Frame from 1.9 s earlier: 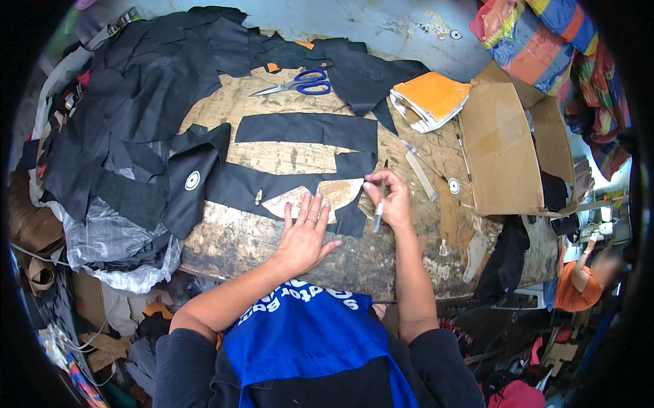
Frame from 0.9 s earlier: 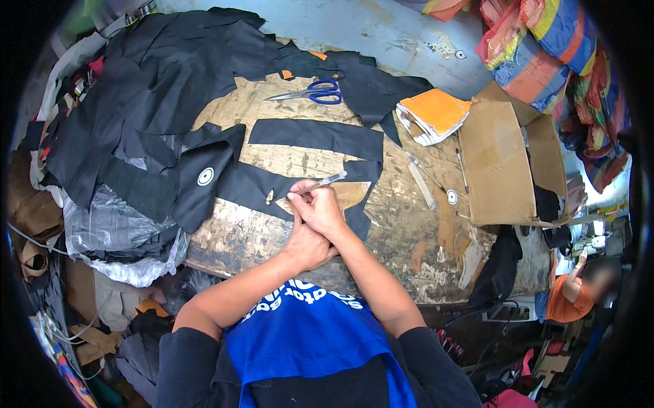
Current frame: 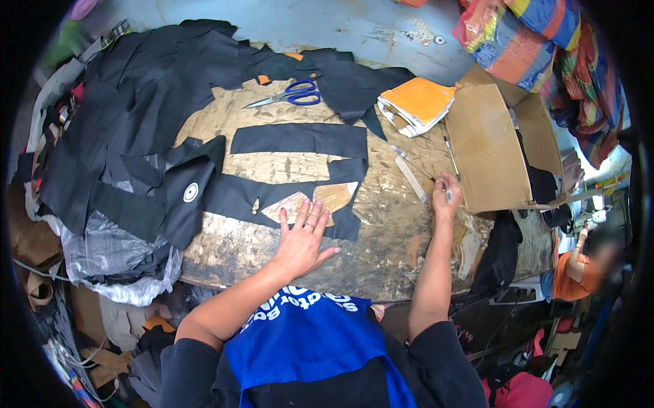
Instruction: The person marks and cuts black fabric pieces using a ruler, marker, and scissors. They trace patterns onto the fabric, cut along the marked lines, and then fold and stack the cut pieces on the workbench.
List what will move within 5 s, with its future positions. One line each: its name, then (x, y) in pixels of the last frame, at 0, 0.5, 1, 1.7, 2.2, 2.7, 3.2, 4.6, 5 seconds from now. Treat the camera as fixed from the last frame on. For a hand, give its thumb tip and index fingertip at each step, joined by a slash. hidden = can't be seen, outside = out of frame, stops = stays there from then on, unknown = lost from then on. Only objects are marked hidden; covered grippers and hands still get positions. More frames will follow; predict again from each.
clear marking pen: (448, 191) (458, 230) (426, 256) (375, 214) (416, 197) (417, 187) (377, 188) (381, 177) (398, 192)
large wing-shaped cardboard pattern: (311, 205) (320, 202) (315, 223) stops
small brown cardboard pattern: (414, 250) (414, 250) (412, 256) (357, 192) (353, 191) stops
left hand: (338, 250)/(323, 212) (328, 190)/(317, 180) (337, 224)/(333, 211) (365, 246)/(360, 213) (373, 248)/(359, 205) (374, 248)/(357, 204) (372, 247)/(356, 206) (374, 241)/(357, 199) (363, 239)/(360, 191)
right hand: (441, 181)/(442, 175) (446, 219)/(449, 214) (409, 250)/(419, 237) (369, 202)/(375, 194) (389, 186)/(385, 181) (391, 178)/(389, 178) (350, 192)/(351, 190) (361, 178)/(363, 180) (371, 197)/(374, 199)

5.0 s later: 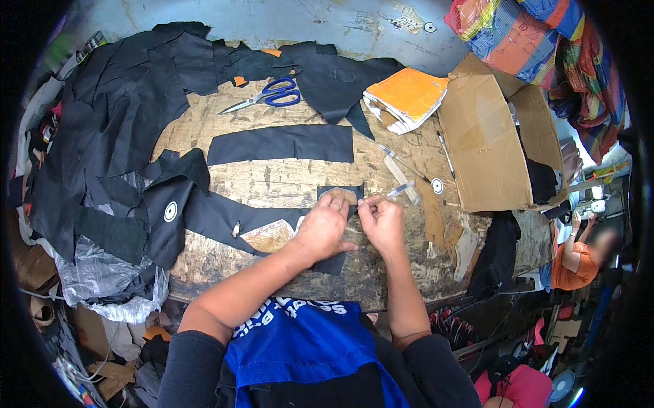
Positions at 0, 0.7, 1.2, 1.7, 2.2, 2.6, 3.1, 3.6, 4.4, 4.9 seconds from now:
clear marking pen: (388, 195) (363, 197) (379, 194) (387, 205) (400, 216) (381, 222) (375, 222) (367, 204) (364, 236) (365, 233)
small brown cardboard pattern: (339, 196) (339, 193) (274, 172) (271, 169) (276, 164) (336, 194) (338, 196) (337, 196) (308, 169) (308, 169)
left hand: (353, 246)/(347, 195) (328, 233)/(341, 169) (297, 204)/(287, 156) (303, 255)/(301, 241) (271, 177)/(264, 168) (327, 204)/(322, 192) (325, 195)/(328, 187) (325, 194)/(330, 187) (253, 241)/(243, 232) (283, 256)/(285, 230)
right hand: (359, 201)/(363, 203) (338, 201)/(339, 200) (350, 191)/(351, 192) (358, 196)/(358, 197) (378, 199)/(376, 198) (367, 200)/(367, 194) (360, 202)/(363, 194) (338, 203)/(339, 202) (343, 223)/(353, 209) (346, 218)/(354, 205)

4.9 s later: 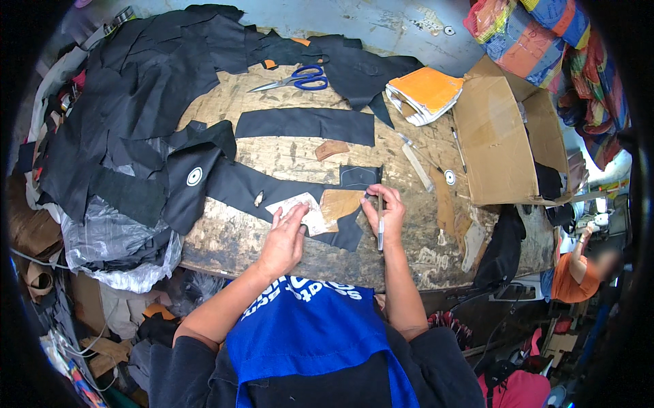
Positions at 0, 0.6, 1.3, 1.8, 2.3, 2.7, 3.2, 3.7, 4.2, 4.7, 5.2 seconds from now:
clear marking pen: (380, 215) (382, 213) (385, 209) (382, 199) (408, 190) (393, 212) (383, 214) (386, 205) (335, 210) (322, 200) (285, 186)
left hand: (301, 231)/(305, 205) (302, 227)/(305, 200) (318, 236)/(318, 219) (320, 239)/(319, 220) (303, 219)/(320, 198) (317, 237)/(318, 217) (314, 234)/(317, 218) (357, 255)/(343, 211) (367, 275)/(350, 240) (366, 272)/(348, 236) (361, 274)/(354, 232)
right hand: (364, 200)/(372, 188) (364, 199)/(373, 188) (372, 193)/(376, 183) (357, 188)/(357, 189) (384, 178)/(380, 176) (369, 193)/(372, 182) (359, 203)/(366, 189) (367, 192)/(365, 181) (314, 233)/(316, 227) (308, 219)/(310, 215) (271, 205)/(274, 201)

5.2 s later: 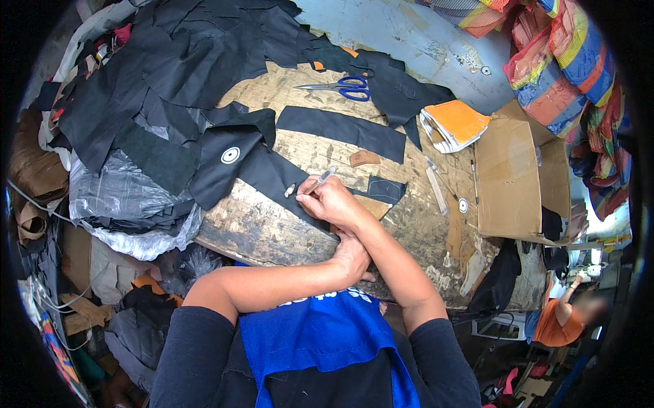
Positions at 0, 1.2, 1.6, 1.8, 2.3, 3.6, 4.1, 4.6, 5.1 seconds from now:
clear marking pen: (317, 184) (374, 192) (386, 190) (421, 206) (380, 220) (417, 223) (404, 219) (365, 249) (383, 254)
large wing-shaped cardboard pattern: (344, 211) (344, 211) (344, 211) (344, 211) (344, 211) (326, 235) (286, 242) (268, 230) (216, 155)
long irregular black fabric piece: (268, 172) (268, 172) (268, 172) (268, 172) (268, 172) (268, 172) (268, 172) (268, 171) (279, 181)
left hand: (367, 281)/(367, 241) (365, 276)/(349, 234) (362, 271)/(355, 223) (360, 262)/(356, 220) (339, 223)/(358, 214) (315, 252)/(330, 237) (282, 266)/(282, 231) (261, 239)/(250, 240) (215, 154)/(207, 150)
right hand: (300, 198)/(303, 196) (355, 197)/(355, 198) (367, 192)/(369, 192) (395, 199)/(395, 202) (376, 217)/(379, 218) (392, 211)/(390, 212) (383, 207)/(382, 206) (363, 227)/(374, 227) (382, 238)/(389, 232)

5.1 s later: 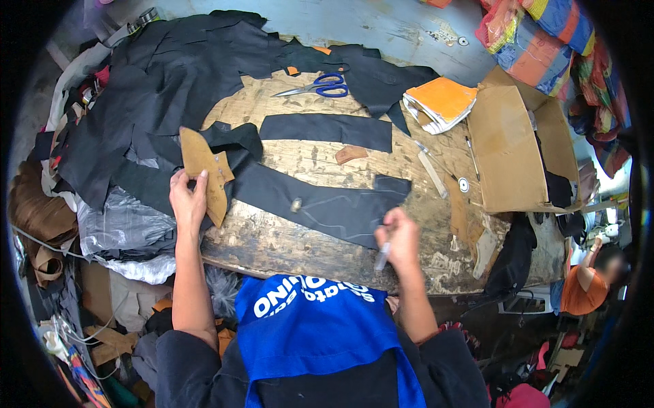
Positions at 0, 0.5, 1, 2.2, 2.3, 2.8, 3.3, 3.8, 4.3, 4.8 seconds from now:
clear marking pen: (385, 248) (448, 236) (372, 259) (399, 229) (378, 228) (343, 232) (345, 227) (306, 216) (293, 206) (308, 193)
large wing-shaped cardboard pattern: (206, 175) (229, 180) (317, 206) (378, 195) (323, 221) (306, 224) stops
long irregular black fabric piece: (269, 191) (344, 227) (339, 225) stops
left hand: (205, 175)/(198, 172) (227, 179)/(221, 182) (324, 233)/(320, 211) (260, 228)/(255, 201) (260, 227)/(253, 200) (269, 234)/(247, 195) (330, 275)/(319, 233) stops
right hand: (382, 231)/(388, 225) (452, 224)/(459, 220) (344, 232)/(352, 218) (371, 208)/(372, 200) (352, 215)/(356, 210) (329, 217)/(340, 212) (338, 204)/(342, 197) (278, 231)/(281, 229) (274, 214)/(279, 211) (291, 197)/(295, 197)

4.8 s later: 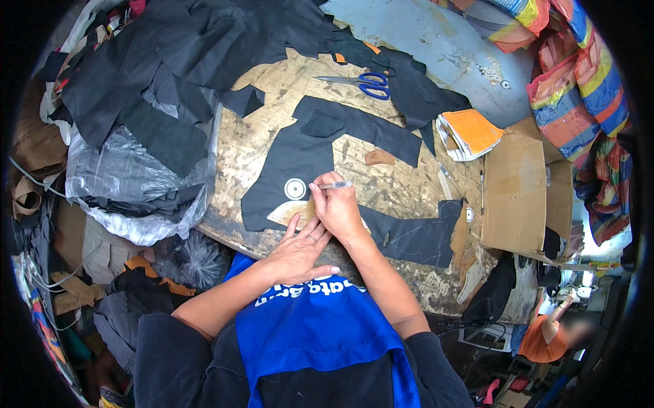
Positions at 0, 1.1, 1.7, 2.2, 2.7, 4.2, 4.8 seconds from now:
clear marking pen: (331, 186) (377, 241) (368, 245) (293, 230) (335, 229) (353, 237) (389, 235)
right hand: (312, 184)/(316, 186) (366, 228)/(370, 228) (361, 237)/(365, 237) (275, 228)/(278, 223) (315, 225)/(318, 225) (328, 234)/(332, 232) (370, 229)/(372, 229)

